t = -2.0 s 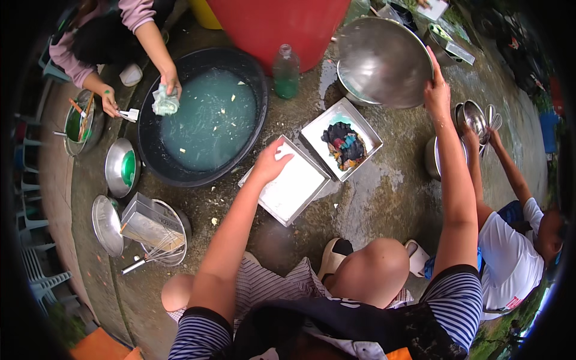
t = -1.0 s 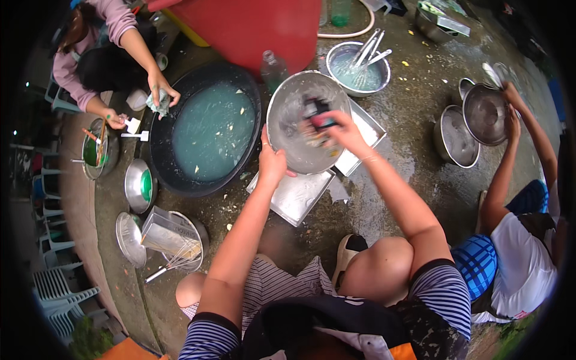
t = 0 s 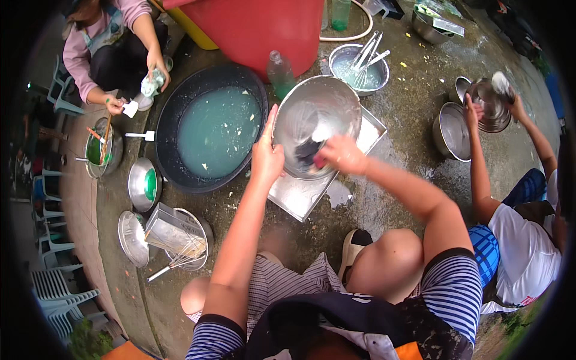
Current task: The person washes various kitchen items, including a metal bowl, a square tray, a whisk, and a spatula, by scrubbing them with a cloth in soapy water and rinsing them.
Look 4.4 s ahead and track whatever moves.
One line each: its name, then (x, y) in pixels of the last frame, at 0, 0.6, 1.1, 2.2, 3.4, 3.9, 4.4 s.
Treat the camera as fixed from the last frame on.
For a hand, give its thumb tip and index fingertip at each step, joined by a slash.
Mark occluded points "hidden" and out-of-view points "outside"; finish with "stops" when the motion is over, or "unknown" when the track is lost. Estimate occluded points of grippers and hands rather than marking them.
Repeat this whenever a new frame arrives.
large steel mixing bowl: (317, 126) (312, 126) (321, 138) (339, 132) (325, 142) (323, 116) (335, 141)
dark multicolored scrubbing cloth: (312, 153) (314, 146) (295, 158) (312, 109) (315, 103) (301, 152) (333, 112)
left hand: (278, 149)/(273, 106) (278, 149)/(268, 111) (285, 158)/(277, 122) (302, 146)/(291, 128) (278, 148)/(276, 119) (291, 146)/(277, 122) (310, 161)/(311, 161)
right hand: (325, 165)/(326, 160) (326, 150)/(324, 144) (309, 168)/(303, 163) (321, 115)/(317, 105) (336, 103)/(318, 96) (312, 170)/(320, 158) (350, 125)/(339, 114)

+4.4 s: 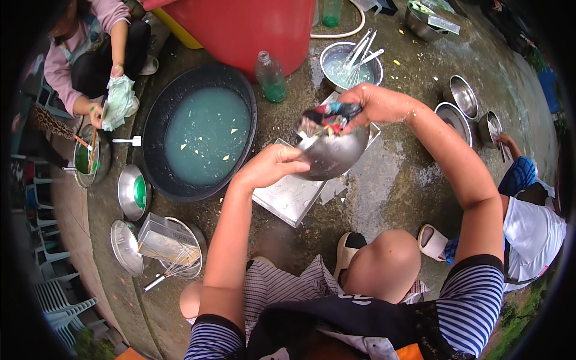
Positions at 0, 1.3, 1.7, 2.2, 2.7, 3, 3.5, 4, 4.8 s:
large steel mixing bowl: (329, 147) (297, 156) (299, 161) (316, 114) (306, 160) (291, 142) (286, 142) (299, 170) (298, 125)
dark multicolored scrubbing cloth: (329, 119) (295, 160) (304, 156) (335, 171) (310, 141) (321, 153) (316, 141) (310, 134) (351, 91)
left hand: (304, 168)/(304, 167) (279, 123)/(291, 144) (293, 131)/(301, 137) (292, 127)/(306, 131) (250, 121)/(276, 121) (242, 125)/(259, 120) (237, 127)/(254, 120) (286, 143)/(297, 148) (232, 115)/(244, 115)
right hand: (346, 131)/(334, 119) (296, 130)/(291, 116) (301, 121)/(301, 106) (321, 120)/(307, 119) (273, 142)/(265, 125) (323, 175)/(315, 152) (322, 136)/(316, 114) (268, 137)/(282, 133) (346, 72)/(340, 88)

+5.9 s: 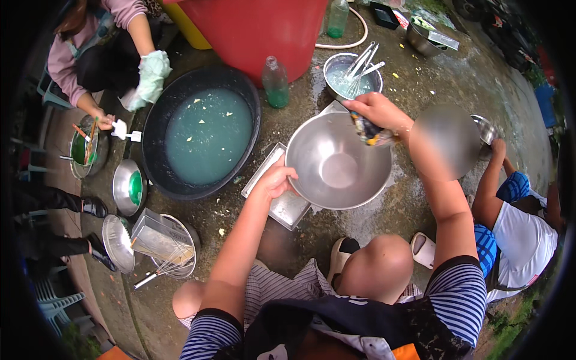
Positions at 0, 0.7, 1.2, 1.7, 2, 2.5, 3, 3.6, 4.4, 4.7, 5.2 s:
large steel mixing bowl: (338, 160) (334, 161) (322, 140) (355, 165) (385, 174) (384, 174) (422, 154) stops
dark multicolored scrubbing cloth: (372, 130) (295, 135) (339, 126) (345, 193) (368, 186) (370, 187) (337, 137) (336, 148) (265, 146) (294, 144) (295, 138)
square metal baking tray: (281, 193) (281, 193) (281, 193) (281, 193) (281, 193) (294, 177) (286, 186) (305, 166) (325, 129) (365, 143) (353, 145)
left hand: (297, 177)/(303, 150) (297, 165)/(286, 130) (288, 153)/(277, 119) (306, 159)/(299, 155) (281, 174)/(277, 173) (255, 189)/(239, 187) (253, 207)/(252, 203) (251, 186)/(243, 174) (247, 145)/(234, 136) (267, 150)/(268, 145) (262, 144)/(267, 142)
right hand: (346, 103)/(357, 117) (292, 145)/(293, 127) (341, 144)/(340, 128) (346, 206)/(343, 197) (365, 195)/(371, 189) (368, 183)/(371, 177) (345, 143)/(338, 130) (336, 151)/(339, 140) (282, 169)/(274, 151) (305, 148)/(298, 128) (294, 148)/(289, 128)

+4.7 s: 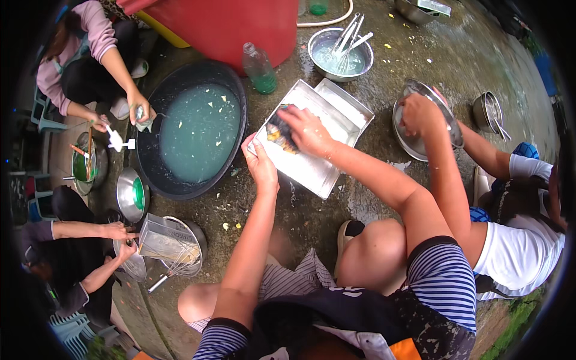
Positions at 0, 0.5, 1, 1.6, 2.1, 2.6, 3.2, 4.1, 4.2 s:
dark multicolored scrubbing cloth: (281, 130) (281, 124) (268, 136) (296, 112) (288, 112) (270, 133) (301, 106) (289, 144) (289, 145)
square metal baking tray: (304, 138) (301, 138) (300, 142) (302, 139) (304, 135) (298, 131) (279, 117) (324, 85) (324, 85)
left hand: (253, 141)/(254, 135) (246, 135)/(253, 132) (244, 138)/(250, 133) (249, 138)/(255, 132) (250, 138)/(255, 133) (242, 137)/(247, 131) (235, 122)/(240, 115) (273, 83)/(275, 80) (274, 83)/(276, 80)
right hand: (293, 133)/(282, 114) (281, 134)/(273, 114) (275, 163)/(262, 150) (291, 134)/(286, 116) (285, 121)/(285, 103) (280, 150)/(269, 124) (308, 117)/(304, 96) (298, 155)/(290, 151) (301, 153)/(294, 149)

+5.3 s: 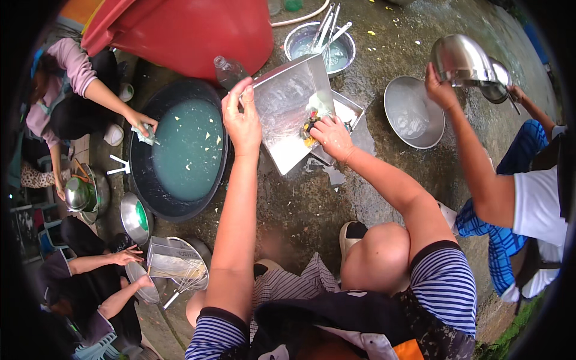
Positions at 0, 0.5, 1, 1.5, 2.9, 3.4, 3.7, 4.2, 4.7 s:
dark multicolored scrubbing cloth: (312, 128) (277, 134) (309, 125) (318, 115) (297, 140) (315, 137) (295, 162) (289, 135) (303, 107)
square metal baking tray: (290, 112) (272, 87) (294, 96) (289, 103) (279, 97) (287, 116) (285, 124) (288, 122) (302, 128)
left hand: (250, 87)/(243, 81) (259, 122)/(247, 117) (248, 114)/(242, 111) (254, 122)/(244, 110) (263, 134)/(232, 131) (240, 126)/(238, 108) (238, 125)/(238, 111) (239, 127)/(239, 115) (256, 135)/(256, 121)
right hand: (318, 138)/(316, 136) (295, 148)/(286, 140) (326, 126)/(314, 120) (323, 126)/(320, 120) (307, 148)/(302, 146) (324, 143)/(318, 135) (310, 161)/(307, 155) (301, 149)/(285, 132) (304, 129)/(292, 116)

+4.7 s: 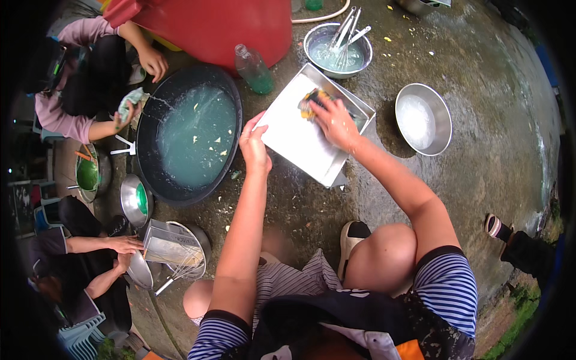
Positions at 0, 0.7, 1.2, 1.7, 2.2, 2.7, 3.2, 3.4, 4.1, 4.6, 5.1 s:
dark multicolored scrubbing cloth: (313, 104) (313, 104) (318, 100) (327, 134) (317, 112) (297, 119) (277, 131) (314, 114) (283, 162) (274, 135) (314, 121)
square metal baking tray: (311, 124) (329, 139) (332, 132) (325, 154) (322, 144) (324, 144) (320, 130) (314, 131) (308, 136) (320, 133) (333, 133)
left hand: (265, 127)/(266, 113) (283, 133)/(284, 123) (291, 150)/(289, 127) (278, 146)/(279, 135) (274, 140)/(273, 130) (274, 141)/(273, 132) (269, 128)/(268, 120) (264, 133)/(262, 124) (254, 135)/(257, 129) (271, 141)/(268, 127) (282, 150)/(279, 129)
right hand: (313, 125)/(301, 112) (310, 117)/(311, 109) (311, 105)/(311, 96) (328, 126)/(330, 125) (312, 129)/(308, 115) (301, 131)/(299, 120) (287, 140)/(285, 129) (316, 127)/(313, 118) (292, 167)/(287, 165) (281, 137)/(280, 132) (300, 98)/(306, 91)

